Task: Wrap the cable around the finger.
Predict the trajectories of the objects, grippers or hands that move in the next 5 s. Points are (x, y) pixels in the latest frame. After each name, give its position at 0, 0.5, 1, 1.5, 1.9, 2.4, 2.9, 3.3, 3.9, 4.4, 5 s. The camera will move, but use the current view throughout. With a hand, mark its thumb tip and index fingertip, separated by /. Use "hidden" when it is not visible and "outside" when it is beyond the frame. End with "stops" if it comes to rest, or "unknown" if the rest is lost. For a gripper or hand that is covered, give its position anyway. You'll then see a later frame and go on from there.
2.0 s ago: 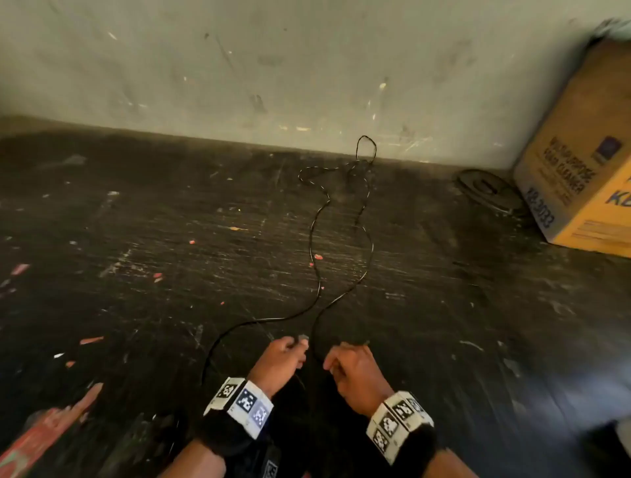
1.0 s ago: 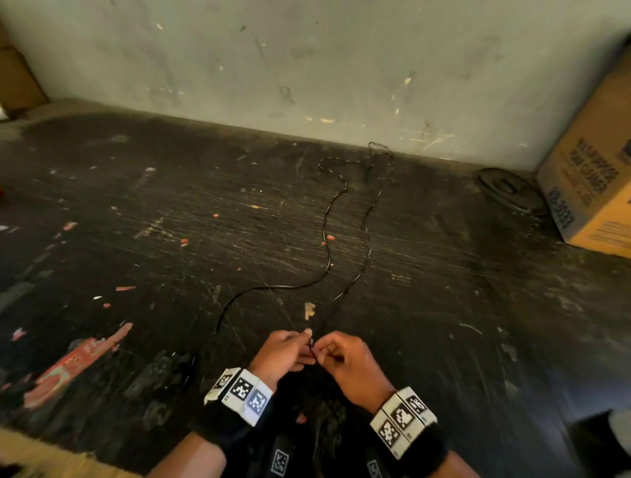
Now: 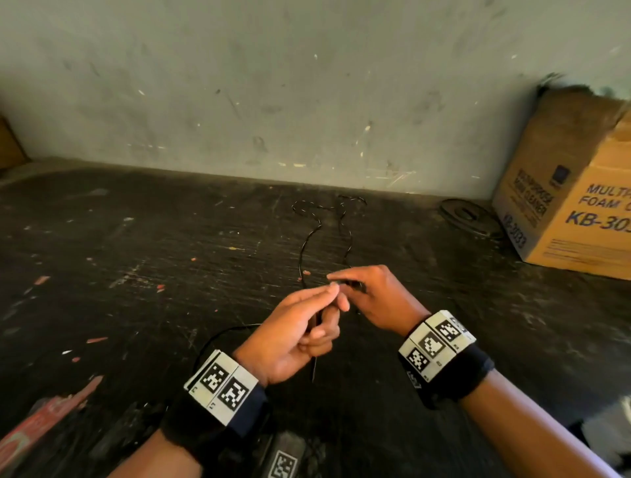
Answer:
thin black cable: (315, 261) (320, 266) (311, 282) (321, 281) (292, 267) (329, 283) (296, 251) (311, 294) (297, 244) (309, 296) (296, 244)
left hand: (334, 285)/(350, 303) (298, 255)/(309, 231) (328, 288)/(340, 261) (343, 298)/(373, 278) (314, 225)/(314, 192) (346, 275)/(380, 275) (317, 201)/(320, 174) (331, 251)/(362, 292) (324, 197)/(331, 168) (323, 256)/(355, 298) (314, 189)/(321, 160)
right hand: (335, 287)/(323, 282) (319, 319)/(320, 333) (325, 325)/(332, 335) (354, 245)/(346, 247) (300, 333)/(294, 339) (347, 243)/(353, 242) (304, 319)/(300, 325) (326, 275)/(334, 278) (311, 298)/(308, 312) (331, 270)/(339, 275) (312, 295)/(311, 308)

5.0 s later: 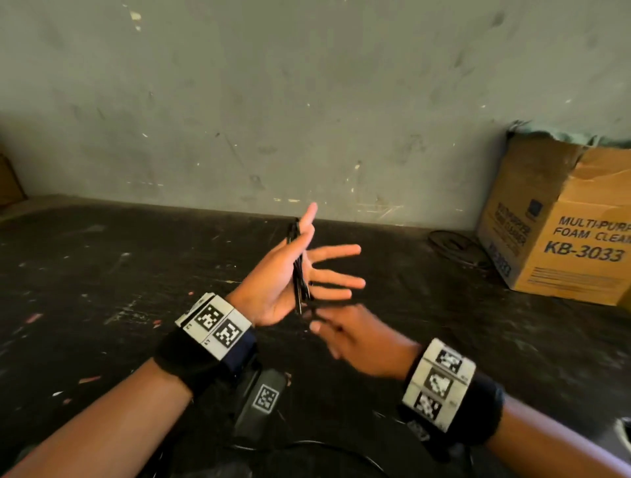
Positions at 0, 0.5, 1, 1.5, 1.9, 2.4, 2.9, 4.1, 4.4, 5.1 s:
thin black cable: (300, 276) (314, 316) (306, 261) (315, 302) (319, 287) (305, 255) (304, 308) (324, 280) (307, 254) (284, 260)
left hand: (316, 226)/(321, 201) (333, 278)/(368, 285) (328, 215)/(335, 189) (336, 255)/(359, 263) (357, 266)/(381, 241) (331, 209)/(325, 183) (335, 269)/(358, 260) (350, 300)/(368, 255) (336, 224)/(346, 187) (301, 222)/(296, 194)
right hand: (315, 324)/(314, 337) (347, 265)/(358, 264) (328, 302)/(331, 318) (344, 267)/(350, 268) (353, 231)/(367, 239) (301, 327)/(298, 328) (374, 207)/(385, 215) (354, 224)/(366, 226) (347, 260)/(341, 273) (319, 323)/(337, 337)

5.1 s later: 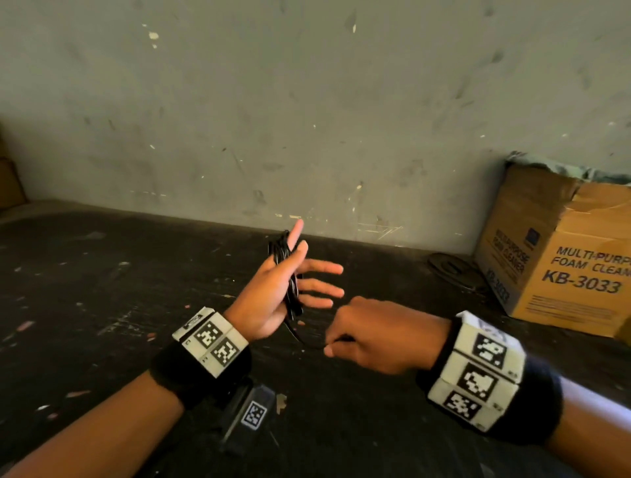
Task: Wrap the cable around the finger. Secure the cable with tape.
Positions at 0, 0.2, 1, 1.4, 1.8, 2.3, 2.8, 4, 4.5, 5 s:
thin black cable: (290, 281) (286, 278) (316, 312) (296, 272) (262, 296) (156, 368) (92, 471) (139, 473) (220, 423) (222, 385)
piece of black tape: hidden hidden hidden hidden hidden hidden hidden (189, 411) (249, 354) (248, 313)
left hand: (309, 245)/(303, 216) (305, 238)/(306, 213) (338, 296)/(361, 272) (298, 241)/(331, 260) (246, 261)/(250, 301) (119, 348)/(144, 378) (96, 401)/(99, 413) (178, 413)/(171, 426) (229, 372)/(229, 390) (220, 330)/(224, 351)
right hand: (322, 348)/(340, 363) (334, 356)/(344, 362) (338, 259)/(340, 266) (335, 241)/(318, 247) (288, 276)/(265, 294) (187, 339)/(176, 362) (96, 416)/(96, 430) (181, 423)/(177, 425) (246, 355)/(239, 359) (252, 325)/(248, 314)

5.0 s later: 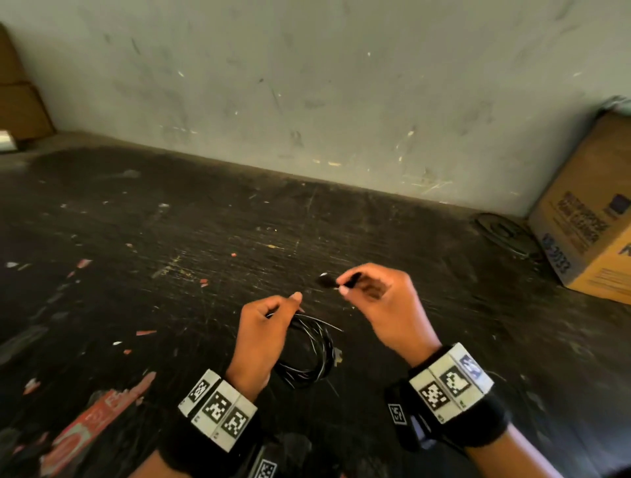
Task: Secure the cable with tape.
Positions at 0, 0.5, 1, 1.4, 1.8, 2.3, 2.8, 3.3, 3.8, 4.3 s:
thin black cable: (306, 350) (297, 329) (292, 331) (305, 343) (314, 353) (319, 357) (302, 369) (165, 411) (142, 459) (256, 436)
piece of black tape: (335, 281) (311, 305) (295, 321) (308, 323) (317, 305) (333, 313) (323, 329) (197, 398) hidden hidden
piece of black tape: hidden hidden hidden hidden hidden hidden hidden hidden (209, 418) (291, 363)
left hand: (300, 293)/(305, 316) (291, 275)/(297, 303) (285, 279)/(294, 300) (311, 292)/(319, 316) (313, 304)/(317, 317) (327, 307)/(330, 333) (313, 328)/(315, 329) (145, 394)/(139, 400) (143, 395)/(153, 403) (274, 378)/(258, 401)
right hand: (339, 293)/(337, 282) (301, 315)/(309, 315) (297, 328)/(297, 326) (313, 324)/(309, 328) (313, 331)/(305, 323) (331, 321)/(336, 324) (323, 333)/(317, 329) (207, 392)/(208, 396) (207, 419)/(202, 415) (295, 364)/(290, 370)

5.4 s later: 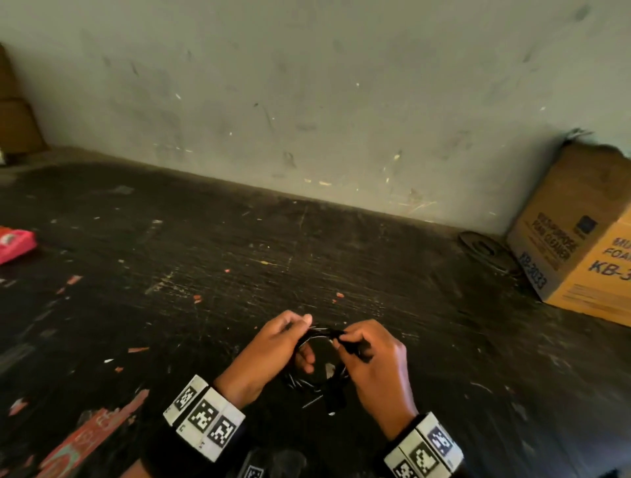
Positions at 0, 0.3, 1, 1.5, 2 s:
thin black cable: (317, 367) (309, 367) (318, 379) (324, 390) (344, 419)
piece of black tape: (347, 341) (332, 343) (329, 345) (332, 340) (362, 372)
left hand: (310, 314)/(315, 330) (303, 313)/(300, 333) (324, 321)/(334, 343) (327, 338)/(316, 371) (358, 370)/(341, 396)
right hand: (338, 348)/(338, 343) (323, 360)/(322, 353) (327, 361)/(325, 360) (332, 357)/(327, 346) (358, 387)/(364, 382)

